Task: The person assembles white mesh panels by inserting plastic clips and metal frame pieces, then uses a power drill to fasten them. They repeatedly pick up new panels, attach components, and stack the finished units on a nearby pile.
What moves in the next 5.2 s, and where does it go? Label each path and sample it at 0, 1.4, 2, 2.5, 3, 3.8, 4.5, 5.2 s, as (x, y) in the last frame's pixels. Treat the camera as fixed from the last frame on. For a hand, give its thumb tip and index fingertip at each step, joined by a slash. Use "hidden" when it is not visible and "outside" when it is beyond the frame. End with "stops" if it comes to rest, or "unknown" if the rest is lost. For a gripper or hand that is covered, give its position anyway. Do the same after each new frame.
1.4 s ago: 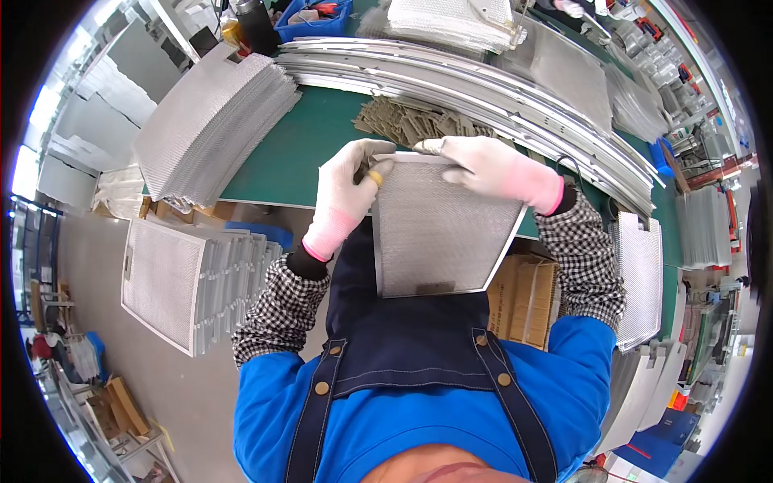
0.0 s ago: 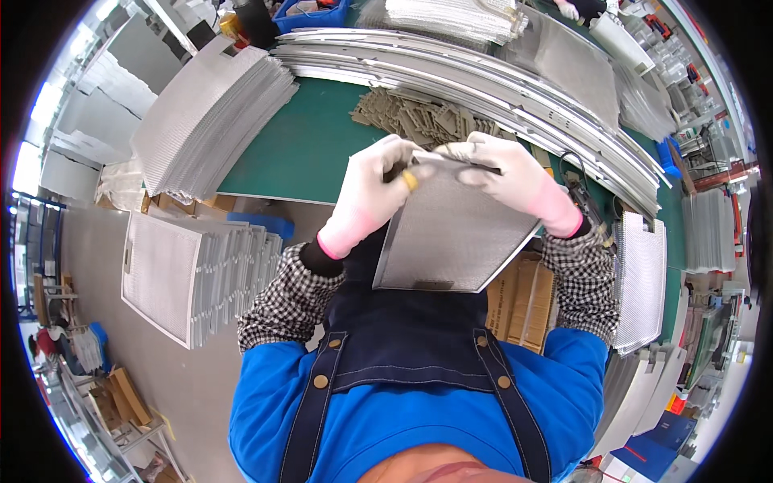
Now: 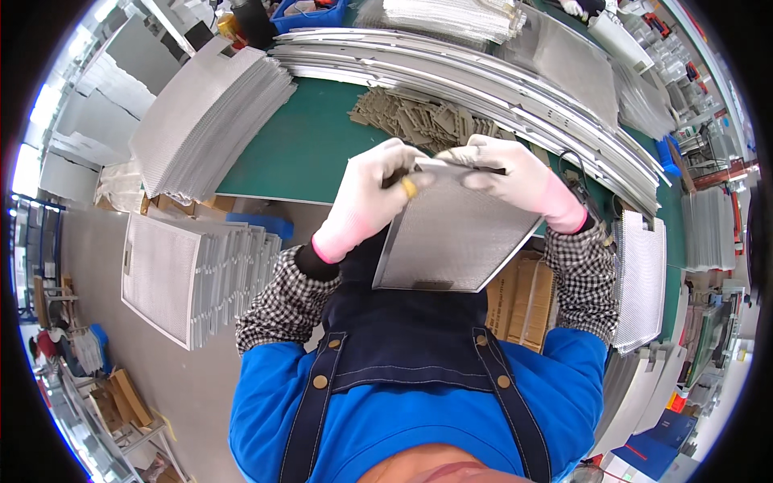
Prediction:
metal-framed mesh filter panel: (453, 227) (436, 229) (440, 234) (411, 145) (368, 114) (343, 106) stops
black-handled hammer: hidden (540, 173) (540, 173) (540, 190) (539, 198) (573, 77) (551, 90) (550, 178)
left hand: (427, 177)/(422, 167) (386, 178)/(381, 166) (381, 172)/(387, 172) (494, 83)/(507, 55) (492, 129)/(474, 104) (477, 112)/(455, 87) (478, 113)/(456, 90) (472, 126)/(455, 111)
right hand: (461, 184)/(439, 154) (428, 182)/(412, 155) (424, 204)/(415, 170) (480, 129)/(496, 102) (538, 183)/(540, 180) (545, 88)/(541, 46) (536, 103)/(529, 83) (544, 160)/(550, 142)

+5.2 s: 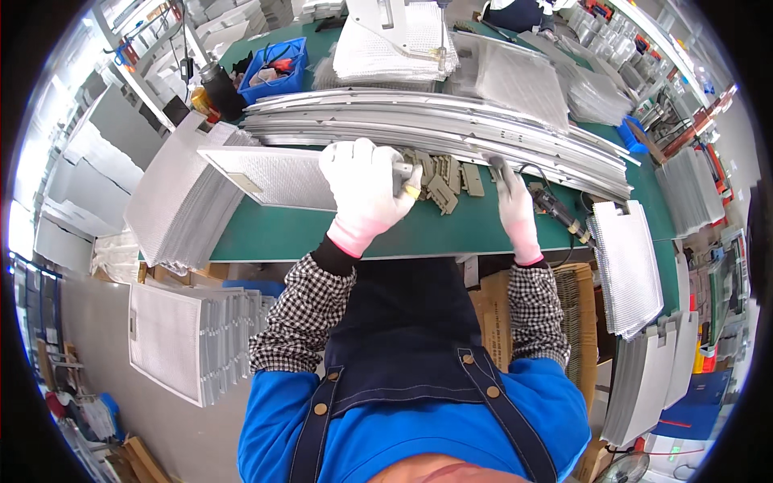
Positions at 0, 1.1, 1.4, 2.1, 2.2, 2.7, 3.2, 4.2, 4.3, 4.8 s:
metal-framed mesh filter panel: (302, 176) (320, 170) (329, 162) (319, 165) (315, 169) (308, 240) (400, 253) (408, 254) (408, 254) (423, 265)
black-handled hammer: (512, 196) (513, 229) stops
orange power drill with gray feeder attachment: (393, 18) (410, 41) (425, 39) (542, 91) (525, 79) (568, 67) (409, 94) (393, 97) (393, 99) (389, 135)
left hand: (414, 170)/(395, 162) (428, 162)/(420, 141) (441, 159)/(434, 136) (431, 179)/(422, 165) (431, 175)/(420, 162) (174, 236)/(190, 221) (328, 213)/(333, 210) (387, 228)/(393, 196) (385, 224)/(395, 196) (383, 245)/(386, 216)
right hand: (499, 181)/(502, 162) outside outside outside outside outside outside outside/(370, 5) outside/(367, 10) (352, 68)/(345, 69)

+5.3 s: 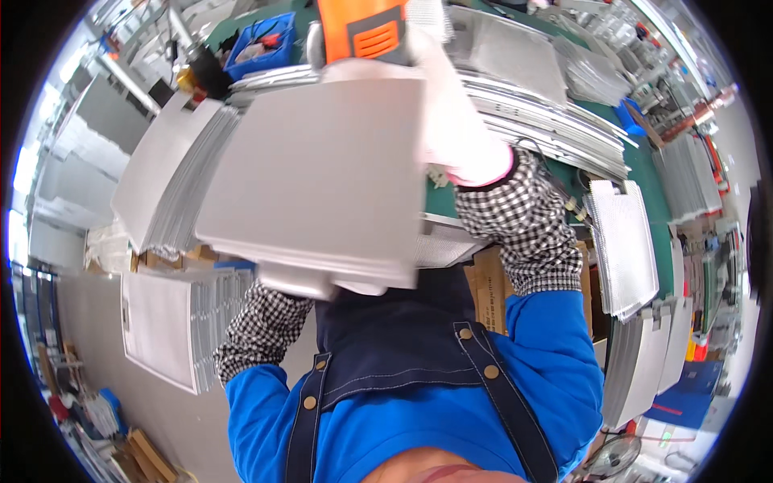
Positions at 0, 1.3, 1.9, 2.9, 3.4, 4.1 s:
metal-framed mesh filter panel: (442, 244) (166, 321) (149, 321) stops
orange power drill with gray feeder attachment: (338, 139) outside stops
notched silver mesh sheet: (159, 163) (159, 163) (141, 178) (399, 201) (391, 211) (386, 206)
fine gray mesh sheet: hidden (518, 48) (605, 66) (462, 194) (407, 234) hidden
left hand: (369, 220)/(379, 192) (139, 363)/(145, 369) (216, 110)/(203, 95) (296, 121)/(339, 110) (298, 130)/(358, 125) (294, 144)/(341, 135)
right hand: (385, 56)/(337, 60) (549, 68)/(566, 62) (632, 107)/(633, 98) (521, 163)/(516, 150) (462, 207)/(453, 193) (432, 16)/(446, 11)

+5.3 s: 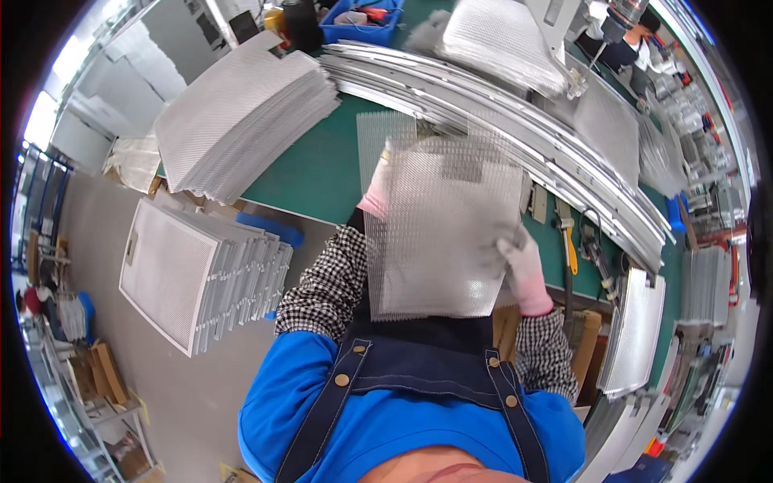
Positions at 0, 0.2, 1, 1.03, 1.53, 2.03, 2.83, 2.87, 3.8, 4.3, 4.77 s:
notched silver mesh sheet: (447, 229) (447, 240) (446, 231) (450, 232) (445, 237) (441, 237) (449, 243) (450, 244) (429, 230) (421, 227) (421, 229)
corrugated silver mesh sheet: (432, 223) (449, 255) hidden hidden hidden hidden hidden hidden hidden hidden hidden
fine gray mesh sheet: (608, 127) (608, 127) (608, 127) (608, 127) (604, 123) (601, 123) (447, 263) (449, 263) hidden hidden hidden
left hand: (383, 137)/(430, 142) (383, 133)/(435, 143) (382, 135)/(422, 140) (385, 135)/(425, 140) (381, 138)/(418, 145) (380, 138)/(416, 145) (378, 134)/(432, 144) (379, 133)/(436, 143) (370, 127)/(379, 131) (357, 129)/(371, 127) (353, 132)/(374, 134)
right hand: (500, 237)/(496, 220) (499, 272)/(497, 255) (618, 194)/(621, 191) (630, 184)/(634, 180) (633, 156)/(641, 158) (625, 161)/(646, 160) (506, 275)/(502, 254) (500, 275)/(497, 255) (619, 309)/(636, 305) (621, 327)/(644, 315) (630, 317)/(647, 313)

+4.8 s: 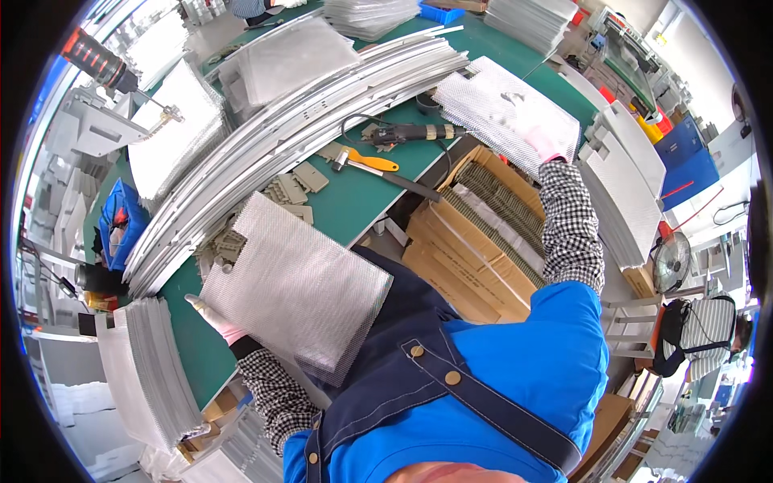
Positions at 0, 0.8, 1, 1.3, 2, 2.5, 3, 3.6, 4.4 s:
corrugated silver mesh sheet: (510, 114) (518, 110) (519, 98) (505, 123) (515, 113) (517, 114) (527, 78) (552, 41) (313, 281)
left hand: (190, 299)/(203, 279) (189, 290)/(205, 271) (189, 290)/(204, 275) (190, 290)/(205, 274) (192, 287)/(207, 270) (190, 291)/(205, 274) (191, 290)/(205, 273) (190, 286)/(212, 261) (190, 292)/(219, 249)
right hand: (493, 118)/(504, 94) (505, 129)/(513, 100) (517, 105)/(520, 99) (514, 103)/(516, 103) (499, 131)/(499, 94) (491, 139)/(497, 104) (527, 82)/(525, 74) (561, 46)/(565, 34) (315, 212)/(308, 205)

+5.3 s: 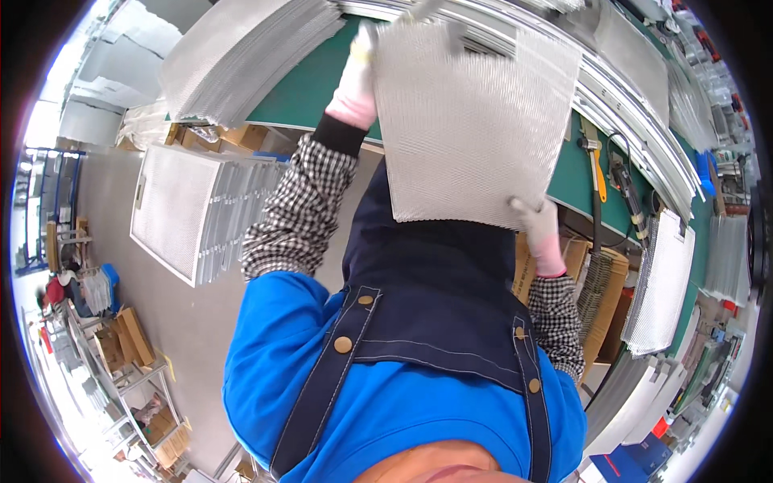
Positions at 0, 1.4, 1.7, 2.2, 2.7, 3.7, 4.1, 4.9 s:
notched silver mesh sheet: (469, 130) (480, 177) (483, 183) (488, 185) (488, 188) (482, 181) (473, 175) (480, 166)
gray-beige plastic clip: hidden (520, 87) (519, 103) (518, 106) (511, 112) (512, 131) (487, 109) (500, 106)
left hand: (357, 25)/(401, 16) (428, 67)/(480, 83) (422, 79)/(478, 94) (477, 126)/(469, 101) (486, 127)/(479, 93) (484, 138)/(494, 114) (456, 109)/(457, 87) (439, 77)/(445, 72)
right hand: (508, 202)/(507, 192) (536, 94)/(529, 85) (544, 107)/(533, 91) (543, 114)/(528, 99) (531, 115)/(518, 86) (538, 138)/(534, 121) (505, 111)/(485, 84) (618, 105)/(622, 95)

